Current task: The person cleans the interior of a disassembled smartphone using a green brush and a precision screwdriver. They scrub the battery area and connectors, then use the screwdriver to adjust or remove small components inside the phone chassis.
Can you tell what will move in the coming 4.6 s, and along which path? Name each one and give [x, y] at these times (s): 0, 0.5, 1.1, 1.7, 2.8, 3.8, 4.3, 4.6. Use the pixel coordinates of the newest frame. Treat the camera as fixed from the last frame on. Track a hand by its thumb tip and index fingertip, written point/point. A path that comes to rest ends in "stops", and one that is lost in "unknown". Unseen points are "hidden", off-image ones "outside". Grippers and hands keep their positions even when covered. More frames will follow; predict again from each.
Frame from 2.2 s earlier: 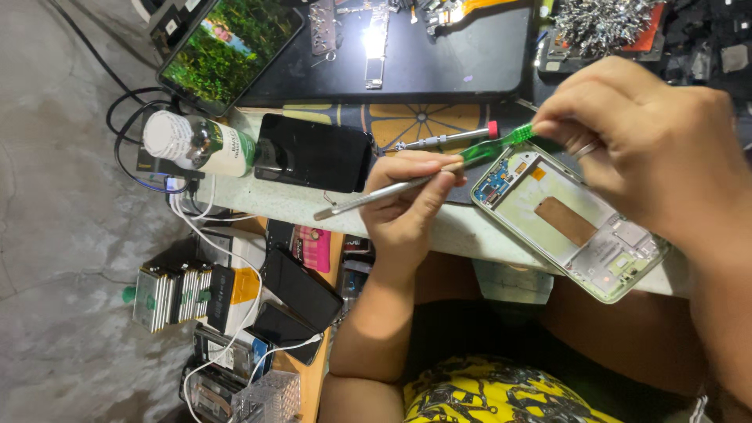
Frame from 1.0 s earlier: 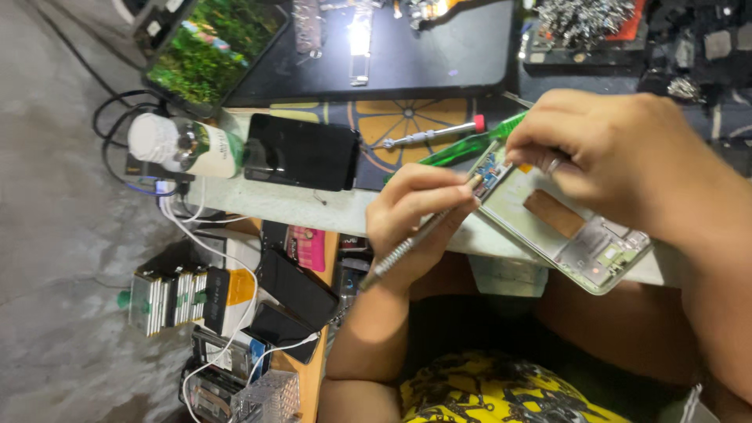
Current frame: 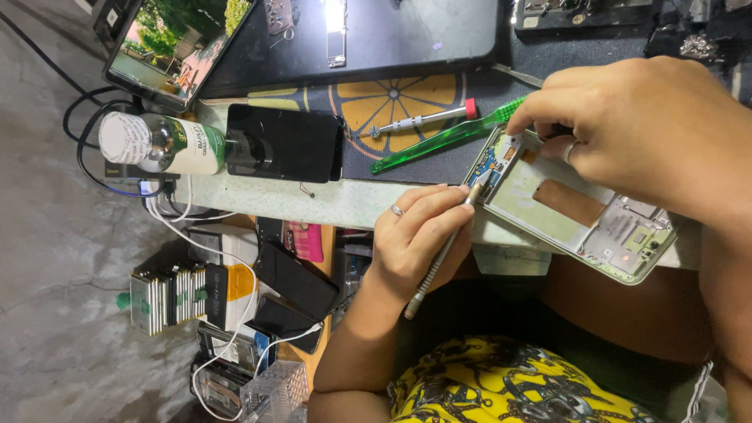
opened smartphone chassis: [570, 206] [572, 207] [574, 207] [574, 208] [574, 209] [562, 226] [563, 228] [564, 219]
right hand: [560, 149]/[522, 131] [577, 147]/[523, 133] [572, 148]/[525, 133] [563, 151]/[529, 135] [559, 155]/[527, 135] [539, 173]/[508, 165] [535, 179]/[509, 158] [513, 168]/[498, 149]

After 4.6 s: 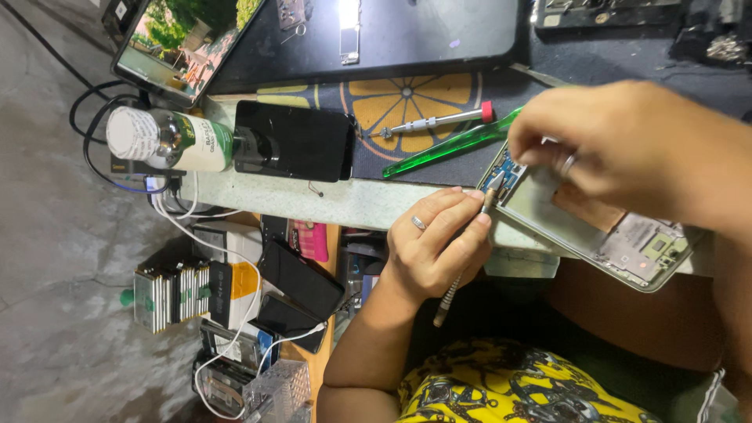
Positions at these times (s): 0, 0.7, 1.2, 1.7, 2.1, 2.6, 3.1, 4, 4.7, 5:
metal precision knife: [468, 251] [476, 269] [477, 266] [484, 252] [485, 252] [484, 254] [486, 257] [488, 249] [457, 256] [438, 237]
opened smartphone chassis: [584, 219] [616, 214] [616, 214] [616, 214] [616, 214] [616, 214] [616, 214] [616, 214] [595, 212] [594, 207]
tiny black phone component: hidden [661, 82] [611, 74] [575, 69] [578, 64] [578, 69] [510, 55] [404, 35] stops
orange flex cable: hidden [702, 139] outside [720, 46] [711, 39] [693, 55] hidden hidden hidden hidden
left hand: [485, 219]/[486, 212] [495, 235]/[497, 225] [495, 227]/[500, 219] [503, 217]/[506, 209] [503, 215]/[506, 209] [502, 215]/[505, 209] [506, 219]/[506, 216] [499, 219]/[502, 214] [489, 214]/[477, 210] [475, 210]/[463, 201]
right hand: [532, 165]/[518, 145] [683, 58]/[671, 71] outside [610, 86]/[606, 57] [602, 78]/[604, 54] [589, 75]/[598, 71] [484, 41]/[480, 24] [442, 13]/outside [560, 159]/[574, 126] [564, 147]/[573, 125]

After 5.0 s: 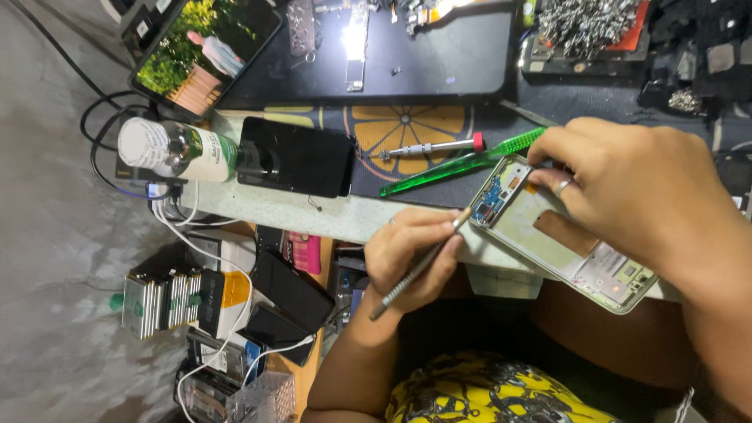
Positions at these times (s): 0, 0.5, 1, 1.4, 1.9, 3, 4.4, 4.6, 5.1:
metal precision knife: [425, 258] [417, 255] [423, 264] [420, 267] [409, 262] [414, 269] [412, 266] [413, 264] [422, 268]
opened smartphone chassis: [564, 235] [562, 231] [563, 231] [562, 232] [562, 231] [560, 233] [547, 236] stops
left hand: [459, 235]/[448, 226] [451, 238]/[445, 228] [454, 245]/[452, 237] [453, 251]/[446, 242] [445, 252]/[442, 238] [447, 248]/[440, 245] [448, 247]/[438, 242] [447, 244]/[437, 241] [454, 246]/[448, 241]
right hand: [538, 181]/[546, 162] [539, 172]/[546, 158] [534, 173]/[543, 160] [535, 173]/[539, 159] [536, 172]/[541, 158] [530, 183]/[529, 161] [522, 230]/[523, 213] [535, 226]/[539, 215] [521, 215]/[528, 195]

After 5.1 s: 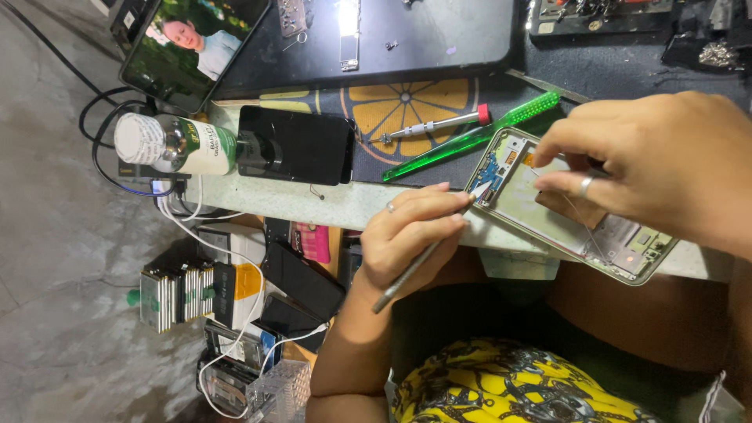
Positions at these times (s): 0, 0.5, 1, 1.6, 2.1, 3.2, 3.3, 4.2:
metal precision knife: [429, 248] [423, 250] [422, 258] [404, 224] [401, 195] [477, 212] [478, 212] [443, 203]
opened smartphone chassis: [571, 208] [570, 211] [579, 213] [581, 213] [580, 214] [582, 211] [583, 210] [582, 197]
left hand: [464, 223]/[455, 218] [455, 227]/[451, 220] [461, 234]/[452, 230] [451, 224]/[448, 217] [432, 211]/[444, 201] [450, 239]/[455, 228] [449, 243]/[458, 229] [451, 212]/[463, 188]
right hand: [538, 187]/[546, 163] [539, 192]/[531, 141] [550, 190]/[511, 146] [551, 195]/[513, 147] [548, 196]/[512, 148] [549, 192]/[516, 143] [550, 192]/[514, 143] [545, 160]/[537, 124]

